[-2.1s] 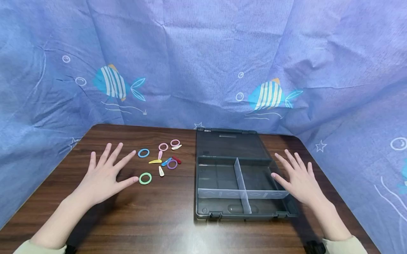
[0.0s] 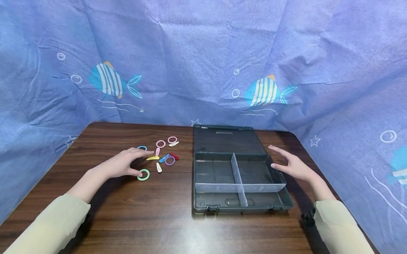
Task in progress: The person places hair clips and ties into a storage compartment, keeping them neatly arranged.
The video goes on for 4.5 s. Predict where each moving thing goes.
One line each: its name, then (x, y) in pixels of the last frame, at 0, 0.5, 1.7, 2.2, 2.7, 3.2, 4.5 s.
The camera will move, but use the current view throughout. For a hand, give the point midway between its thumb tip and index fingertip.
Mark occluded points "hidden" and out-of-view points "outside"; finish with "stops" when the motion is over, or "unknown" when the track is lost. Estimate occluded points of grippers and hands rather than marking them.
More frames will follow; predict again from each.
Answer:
green hair tie: (143, 174) (143, 174) (154, 168) (170, 161) (190, 151) (213, 148) (253, 167)
left hand: (146, 165) (148, 169) (156, 164) (171, 156) (193, 147) (216, 143) (259, 165)

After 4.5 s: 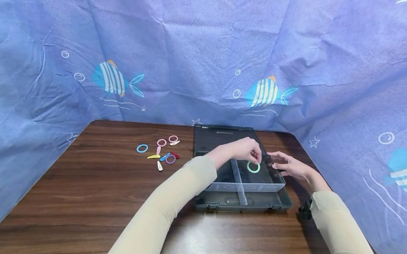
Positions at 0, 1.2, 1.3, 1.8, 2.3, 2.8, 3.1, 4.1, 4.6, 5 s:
green hair tie: (253, 167) (246, 184) stops
left hand: (259, 165) (254, 184) (255, 184) (253, 179) (247, 175) (228, 171) (214, 168) (179, 154) (172, 154) (172, 157)

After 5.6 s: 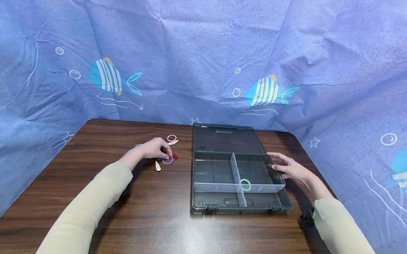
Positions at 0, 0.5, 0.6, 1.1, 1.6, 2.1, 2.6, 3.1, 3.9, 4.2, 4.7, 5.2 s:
purple hair tie: (167, 159) (165, 160) (165, 159) (170, 159) (175, 155) (184, 148) (197, 139) (217, 136) (247, 141) (258, 146) (263, 159) (260, 173)
left hand: (168, 159) (168, 158) (168, 157) (173, 156) (178, 152) (187, 145) (201, 136) (221, 133) (251, 137) (263, 142) (268, 157) (266, 171)

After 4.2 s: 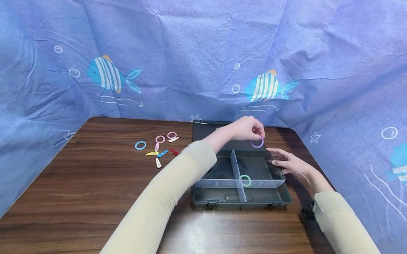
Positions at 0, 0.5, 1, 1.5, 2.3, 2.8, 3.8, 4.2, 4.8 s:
purple hair tie: (257, 142) (262, 155) (260, 169) (258, 177) (257, 181) stops
left hand: (262, 139) (267, 153) (265, 167) (264, 175) (263, 178) (262, 170) (250, 163) (239, 163) (219, 159)

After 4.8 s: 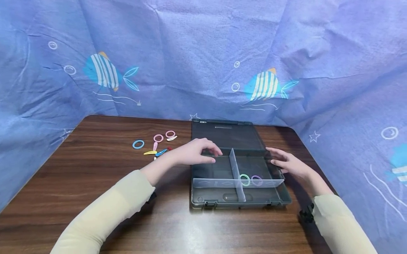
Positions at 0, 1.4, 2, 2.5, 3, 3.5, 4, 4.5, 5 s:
blue hair tie: (138, 144) (138, 144) (138, 144) (138, 144) (138, 146) (137, 146) (143, 142) (153, 138) (164, 135)
left hand: (218, 159) (161, 138) (145, 138) (140, 143) (140, 145) (140, 145) (146, 141) (156, 135) (167, 133)

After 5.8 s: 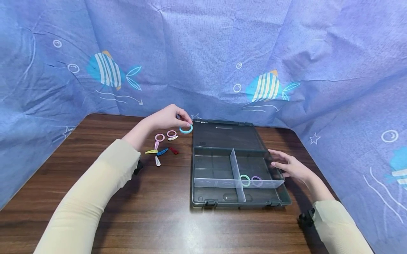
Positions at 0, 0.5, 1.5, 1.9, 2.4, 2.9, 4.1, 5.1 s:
blue hair tie: (186, 128) (202, 126) (232, 128) (244, 134) (253, 144) (262, 156) (267, 175) (268, 181)
left hand: (191, 125) (206, 123) (237, 125) (250, 131) (260, 141) (268, 154) (274, 173) (275, 172)

